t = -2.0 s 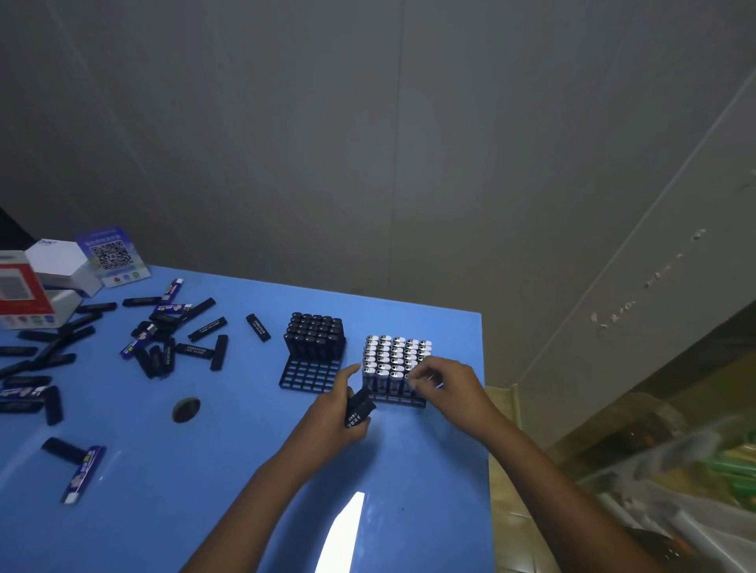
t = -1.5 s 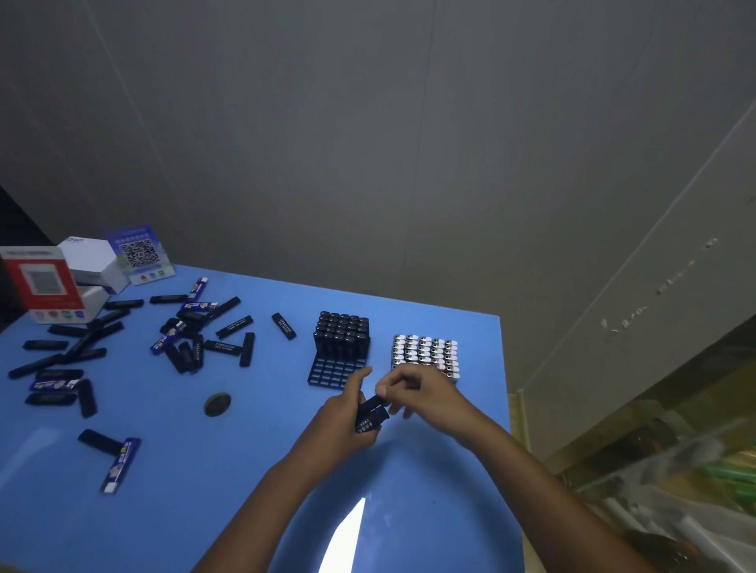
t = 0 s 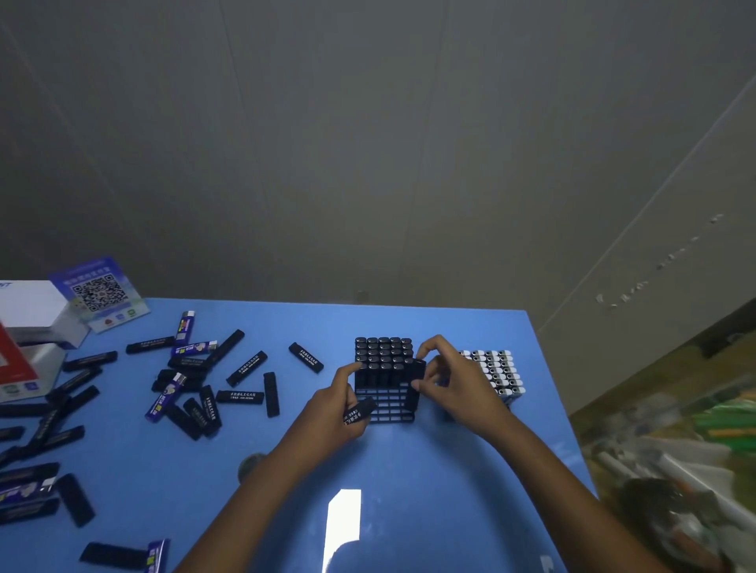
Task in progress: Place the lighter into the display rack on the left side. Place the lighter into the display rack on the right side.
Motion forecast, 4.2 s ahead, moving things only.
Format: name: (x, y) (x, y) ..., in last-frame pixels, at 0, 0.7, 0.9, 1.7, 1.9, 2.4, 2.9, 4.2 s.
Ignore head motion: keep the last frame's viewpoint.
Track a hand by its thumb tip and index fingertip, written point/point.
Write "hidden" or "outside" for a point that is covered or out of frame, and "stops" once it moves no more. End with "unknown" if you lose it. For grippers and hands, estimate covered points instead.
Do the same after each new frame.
black lighter: (413, 385) (414, 375) (418, 370) (406, 365) hidden hidden hidden hidden
black lighter: (359, 411) (350, 413) (349, 413) (346, 413) (348, 413) (343, 420) (365, 378) hidden
left hand: (367, 415)/(361, 359) (359, 413)/(351, 363) (358, 414)/(348, 364) (354, 412)/(345, 363) (357, 413)/(348, 362) (358, 427)/(344, 370) (323, 408)/(294, 363) (296, 433)/(266, 375)
right hand: (414, 382)/(421, 363) (427, 378)/(415, 372) (431, 376)/(412, 357) (411, 375)/(405, 360) (393, 379)/(392, 373) (358, 416)/(356, 407) (376, 384)/(369, 377) (354, 415)/(366, 368)

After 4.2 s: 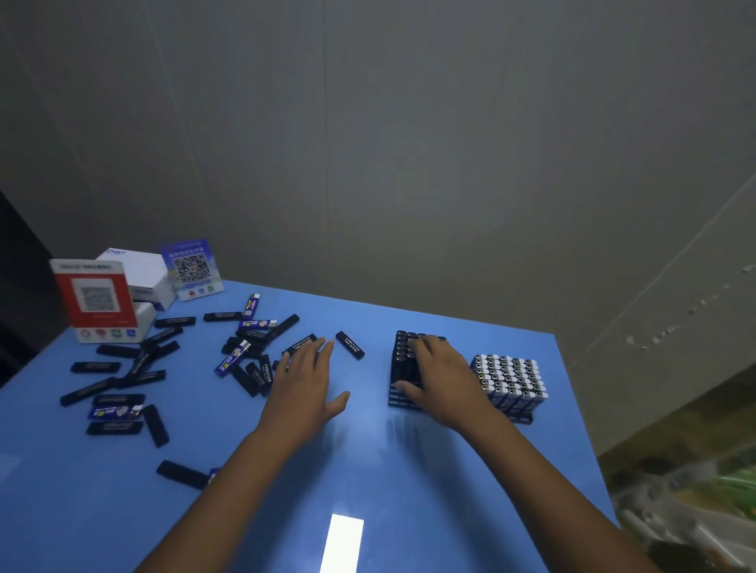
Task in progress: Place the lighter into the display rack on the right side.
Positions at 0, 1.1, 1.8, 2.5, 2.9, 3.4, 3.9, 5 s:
purple lighter with white cap: (233, 358) (233, 358) (233, 358) (256, 347) (252, 360) (248, 376) hidden (195, 361)
left hand: (347, 388)/(329, 338) (185, 472)/(166, 401) (205, 390)/(196, 340) (242, 379)/(256, 318) (252, 379)/(273, 326) (245, 372)/(258, 347) (244, 363)/(259, 341) (217, 356)/(210, 323)
right hand: (397, 379)/(410, 345) (259, 440)/(290, 376) (250, 374)/(277, 333) (289, 336)/(303, 308) (297, 338)/(309, 311) (298, 339)/(310, 316) (301, 338)/(310, 313) (273, 345)/(291, 311)

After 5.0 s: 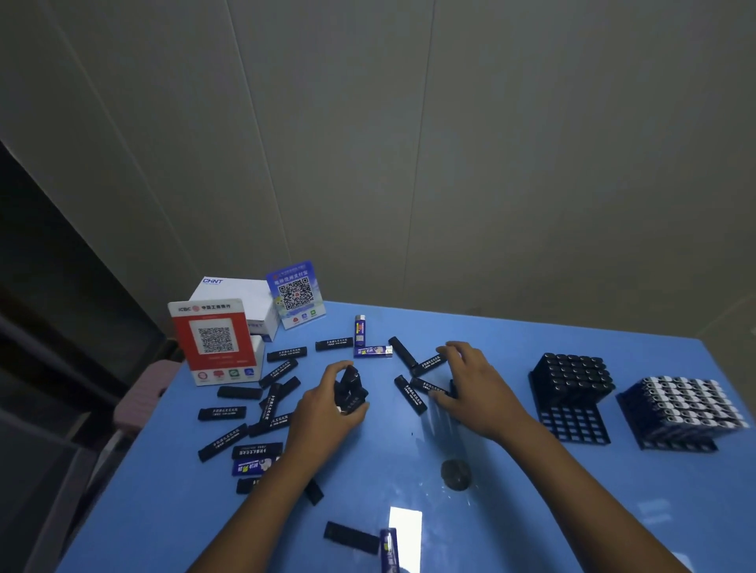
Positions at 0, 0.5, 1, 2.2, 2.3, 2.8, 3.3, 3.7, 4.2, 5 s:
purple lighter with white cap: (340, 409) (385, 441) hidden hidden hidden (540, 420) (530, 421) stops
black lighter: (351, 378) (414, 417) (518, 430) (624, 411) (615, 406) (594, 402) (587, 406) (582, 406) stops
black lighter: hidden (399, 407) (501, 437) (557, 404) (552, 393) (546, 391) (538, 396) stops
black lighter: (356, 401) (401, 438) (516, 459) (564, 425) (559, 412) (556, 408) (547, 411) stops
left hand: (368, 403)/(352, 364) (419, 441)/(407, 390) (537, 468)/(520, 409) (576, 426)/(555, 381) (572, 414)/(550, 371) (567, 408)/(545, 375) (560, 408)/(540, 381) stops
right hand: (430, 387)/(438, 345) (481, 437)/(503, 381) (573, 450)/(588, 396) (629, 408)/(624, 398) (622, 405)/(615, 394) (597, 393)/(599, 387) (589, 391)/(590, 387) (583, 394)/(583, 389) stops

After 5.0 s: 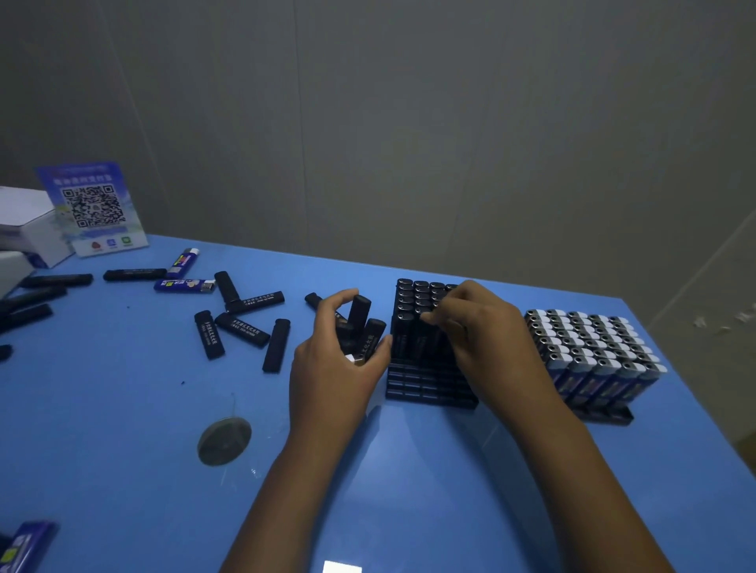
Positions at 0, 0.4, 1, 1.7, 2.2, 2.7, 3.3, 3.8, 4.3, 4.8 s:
purple lighter with white cap: (350, 358) (360, 363) (369, 369) (358, 364) stops
black lighter: (358, 313) (372, 320) (407, 315) (417, 296) (450, 310) (453, 329) (444, 335) (439, 337) hidden hidden
black lighter: (370, 339) (383, 345) (390, 355) (378, 347) (378, 345) (378, 345) (378, 347) (379, 348) (382, 350) (396, 331)
black lighter: (347, 337) (359, 339) (370, 344) (359, 342) (359, 342) stops
left hand: (391, 337)/(362, 296) (402, 342)/(375, 297) (413, 354)/(382, 296) (397, 345)/(372, 297) (395, 343)/(371, 295) (394, 343)/(370, 296) (396, 346)/(372, 298) (396, 346)/(373, 299) (401, 346)/(378, 300) (402, 348)/(380, 301)
right hand: (441, 321)/(429, 321) (423, 299)/(417, 295) (427, 295)/(414, 277) (439, 312)/(442, 254) (446, 307)/(451, 272) (458, 328)/(450, 324) (464, 335)/(446, 312) (461, 335)/(440, 322) (407, 332)/(402, 318) (411, 311)/(399, 293)

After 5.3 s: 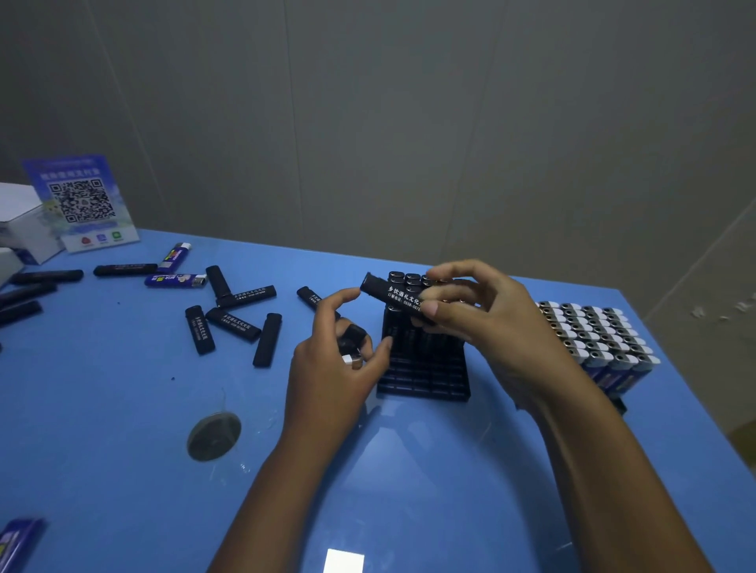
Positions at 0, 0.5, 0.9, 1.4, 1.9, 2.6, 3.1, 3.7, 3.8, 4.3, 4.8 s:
purple lighter with white cap: (351, 359) (350, 360) (351, 361) (350, 360) (351, 361) (361, 359) (372, 352) (449, 300) (495, 283) (629, 376) (565, 386)
black lighter: (398, 297) (428, 290) (433, 324) (451, 331) (449, 331) hidden hidden hidden hidden hidden hidden
black lighter: (352, 338) (351, 338) (352, 339) (352, 339) (352, 340) (361, 340) (358, 341) (380, 360) (409, 371) (520, 399) (506, 400)
left hand: (390, 336)/(364, 293) (388, 336)/(363, 289) (387, 336)/(363, 291) (387, 336)/(363, 291) (388, 339)/(365, 293) (391, 350)/(376, 294) (403, 347)/(377, 294) (423, 354)/(397, 309) (451, 364)/(425, 321) (557, 395)/(535, 345) (540, 396)/(521, 346)
right hand: (426, 307)/(430, 280) (430, 312)/(425, 249) (434, 311)/(436, 295) (453, 327)/(451, 310) (444, 325)/(447, 314) (375, 352)/(377, 341) (380, 342)/(386, 336) (460, 256)/(464, 259) (500, 242)/(514, 255) (628, 345)/(646, 349) (563, 363)/(577, 364)

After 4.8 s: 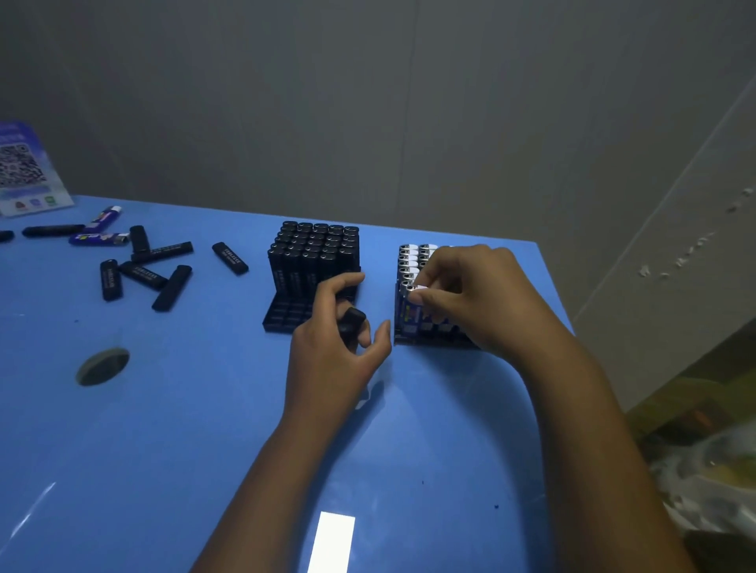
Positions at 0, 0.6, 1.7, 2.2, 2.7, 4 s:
black lighter: (351, 325) (339, 327) (341, 325) (394, 235) (314, 233) (330, 271)
black lighter: hidden hidden hidden (324, 330) (213, 296) (237, 291)
left hand: (387, 322)/(365, 275) (377, 325)/(353, 278) (375, 328)/(349, 276) (367, 311)/(334, 267) (258, 278)/(231, 238) (290, 283)/(253, 229)
right hand: (412, 293)/(422, 293) (404, 300)/(411, 297) (356, 306)/(339, 291) (413, 266)/(421, 246) (328, 265)/(298, 189) (334, 262)/(333, 249)

